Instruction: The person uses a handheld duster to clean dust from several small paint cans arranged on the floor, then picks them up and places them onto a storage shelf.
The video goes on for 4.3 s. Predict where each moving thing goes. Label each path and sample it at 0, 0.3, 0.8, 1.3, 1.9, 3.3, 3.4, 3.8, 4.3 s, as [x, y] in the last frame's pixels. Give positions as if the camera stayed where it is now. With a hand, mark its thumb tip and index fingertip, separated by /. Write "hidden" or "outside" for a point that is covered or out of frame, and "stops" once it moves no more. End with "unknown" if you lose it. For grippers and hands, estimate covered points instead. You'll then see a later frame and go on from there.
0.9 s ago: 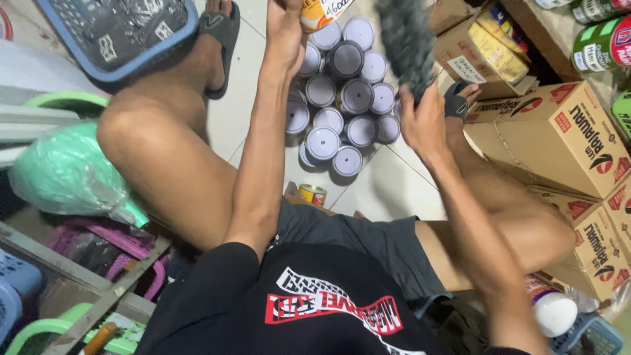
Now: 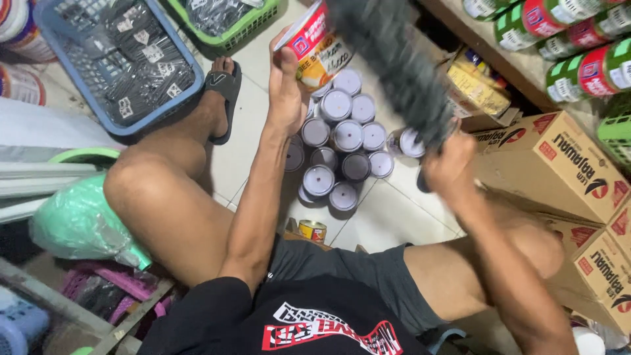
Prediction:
red and orange Nippon Paint can: [315, 47] [323, 46] [329, 59] [304, 83] [308, 81] [328, 97] [334, 90] [335, 96] [335, 88]
gray fluffy duster: [392, 67] [423, 60] [419, 70] [364, 109] [370, 107] [358, 113] [341, 129] [387, 105] [354, 128]
left hand: [288, 49]/[295, 26] [290, 49]/[298, 26] [290, 62]/[316, 31] [321, 85]/[317, 50] [336, 107]/[289, 53] [347, 117]/[321, 66] [347, 120]/[321, 67] [346, 121]/[321, 68] [340, 123]/[314, 71]
right hand: [436, 138]/[429, 142] [439, 129]/[437, 125] [439, 153]/[443, 148] [421, 182]/[419, 193] [403, 190]/[410, 163] [409, 179]/[409, 161] [402, 179]/[396, 164] [409, 175]/[426, 152] [396, 191]/[399, 173]

